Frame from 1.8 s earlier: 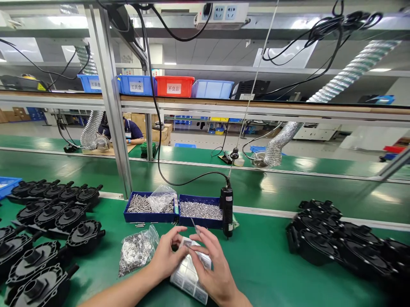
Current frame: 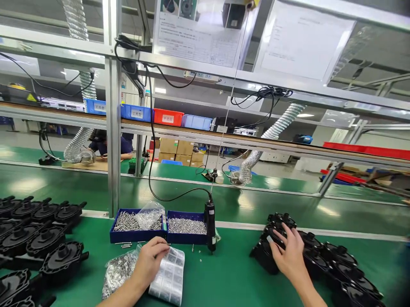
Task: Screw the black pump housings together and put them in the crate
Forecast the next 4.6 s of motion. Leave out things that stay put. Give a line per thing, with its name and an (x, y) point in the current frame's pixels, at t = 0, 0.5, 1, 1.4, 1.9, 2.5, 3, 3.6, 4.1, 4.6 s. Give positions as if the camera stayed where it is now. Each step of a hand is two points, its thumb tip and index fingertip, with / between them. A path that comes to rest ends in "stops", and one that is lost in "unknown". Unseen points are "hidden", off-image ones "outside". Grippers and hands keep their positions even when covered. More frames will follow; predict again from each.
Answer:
sheet of silver labels: (168, 275) (177, 255) stops
black pump housing: (268, 254) (226, 293) (217, 294) (215, 284) (215, 282) (218, 286) hidden hidden outside outside
black pump housing: hidden (278, 236) (278, 236) (278, 236) (278, 236) (278, 236) (279, 234) (273, 278) (254, 281) (252, 277)
left hand: (167, 247)/(171, 250) (201, 298)/(204, 271) (219, 299)/(207, 258) (215, 283)/(206, 256) (215, 282)/(206, 258) (217, 286)/(206, 261) unknown

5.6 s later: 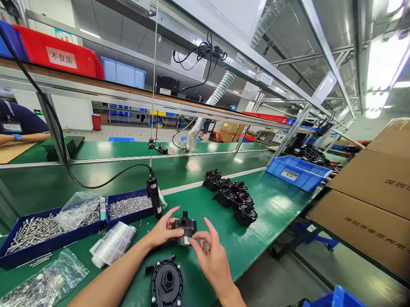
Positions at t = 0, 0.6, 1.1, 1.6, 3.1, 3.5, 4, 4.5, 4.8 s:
black pump housing: (185, 229) (197, 251) hidden hidden (198, 270) stops
black pump housing: (245, 214) (245, 214) (247, 212) (187, 225) (181, 220) (181, 220) (180, 219) (183, 227) (181, 227)
left hand: (183, 232)/(181, 208) (179, 250)/(190, 217) (180, 226)/(186, 214) (182, 242)/(182, 208) (183, 228)/(177, 202) (182, 228)/(178, 203) (184, 229)/(176, 202) (188, 249)/(182, 213) (188, 248)/(180, 214)
right hand: (195, 237)/(207, 217) (206, 271)/(205, 220) (250, 204)/(260, 200) (189, 208)/(197, 192) (185, 225)/(187, 231) (184, 225)/(186, 232) (189, 225)/(195, 218) (190, 243)/(188, 208) (185, 216)/(182, 212)

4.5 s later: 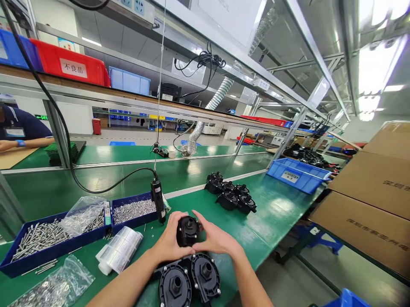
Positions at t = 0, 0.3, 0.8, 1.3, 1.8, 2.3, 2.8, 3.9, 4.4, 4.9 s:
black pump housing: (205, 275) (205, 275) (205, 275) (205, 275) (205, 275) (205, 275) (205, 275) (205, 275) (205, 275) (198, 291)
black pump housing: (188, 231) (186, 231) (188, 219) (196, 203) stops
black pump housing: (227, 200) (227, 200) (229, 197) (214, 222) (185, 227) (185, 228) (185, 227) (291, 278) outside hidden
left hand: (194, 254)/(187, 216) (194, 253)/(184, 218) (187, 231)/(185, 224) (187, 248)/(192, 219) (184, 239)/(185, 220) (188, 238)/(185, 219) (188, 238)/(185, 218) (189, 233)/(184, 212) (187, 231)/(182, 212) (184, 229)/(183, 215)
right hand: (195, 247)/(192, 212) (190, 219)/(187, 216) (224, 188)/(227, 186) (218, 212)/(222, 197) (200, 214)/(199, 216) (195, 232)/(200, 240) (194, 232)/(197, 240) (288, 287)/(317, 280) outside (177, 305)/(173, 257)

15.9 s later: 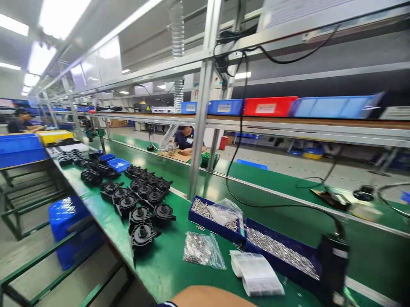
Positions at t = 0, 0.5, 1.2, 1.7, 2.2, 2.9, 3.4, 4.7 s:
black pump housing: (143, 239) (143, 239) (143, 239) (143, 239) (148, 240) (217, 280) stops
clear bag of metal washers: (202, 250) (202, 250) (202, 250) (202, 250) (202, 250) (203, 247) (203, 244) (197, 238)

